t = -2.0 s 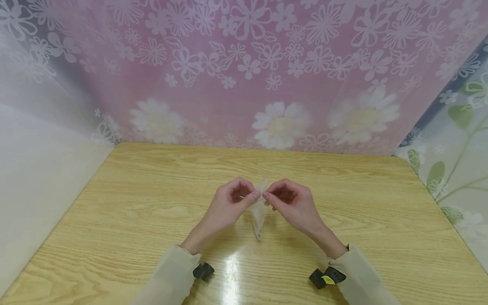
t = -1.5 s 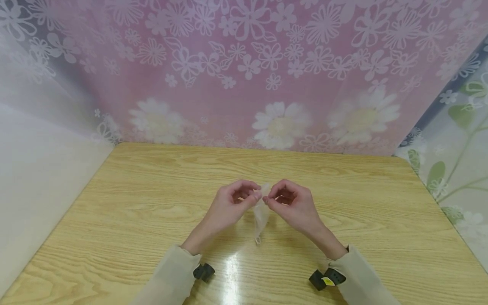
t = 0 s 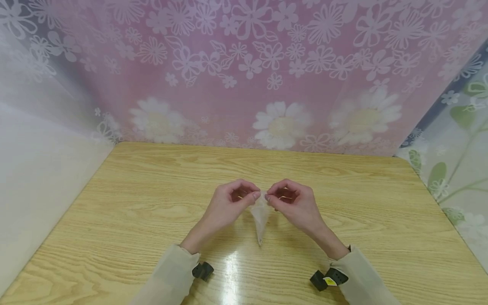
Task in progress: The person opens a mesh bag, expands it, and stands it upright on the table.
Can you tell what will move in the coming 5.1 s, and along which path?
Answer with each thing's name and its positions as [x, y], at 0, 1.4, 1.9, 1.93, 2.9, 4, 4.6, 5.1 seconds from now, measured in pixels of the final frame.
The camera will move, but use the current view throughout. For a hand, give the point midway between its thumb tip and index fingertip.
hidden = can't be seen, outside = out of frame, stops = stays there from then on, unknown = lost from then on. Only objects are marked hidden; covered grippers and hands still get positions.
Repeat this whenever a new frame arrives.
small white mesh drawstring bag: [260, 213] [257, 207] [257, 199] [257, 198] [258, 195] [259, 187] [259, 179] [260, 181]
left hand: [264, 193] [260, 201] [258, 193] [258, 192] [258, 194] [258, 187] [259, 192] [253, 189]

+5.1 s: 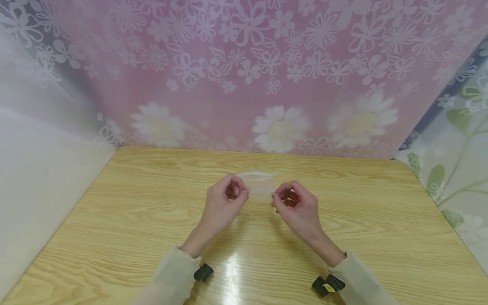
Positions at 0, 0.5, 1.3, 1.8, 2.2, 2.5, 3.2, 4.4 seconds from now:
right hand: [279, 195] [275, 195] [276, 195] [276, 194] [275, 195] [274, 195] [275, 190] [268, 193]

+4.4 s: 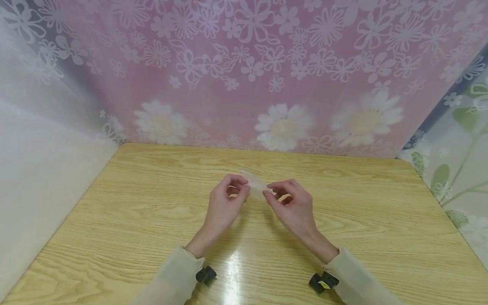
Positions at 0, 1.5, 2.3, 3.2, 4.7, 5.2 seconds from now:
small white mesh drawstring bag: [255, 186] [260, 199] [253, 192] [259, 187] [259, 192] [261, 193]
left hand: [254, 186] [261, 192] [249, 183] [256, 193] stops

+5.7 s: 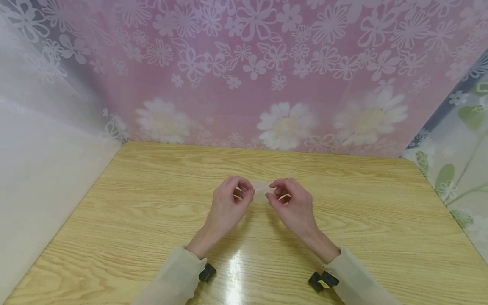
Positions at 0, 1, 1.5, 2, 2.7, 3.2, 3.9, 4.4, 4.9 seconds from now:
small white mesh drawstring bag: [260, 188] [261, 177] [262, 174] [263, 174] [264, 175] [266, 183] [266, 190] [266, 194] [266, 198]
left hand: [257, 191] [257, 184] [258, 185] [259, 185] [256, 179] [254, 183] [255, 191] [256, 197] [255, 199]
right hand: [274, 191] [276, 192] [279, 190] [283, 186] [283, 189] [288, 186] [290, 191] [286, 195] [287, 198]

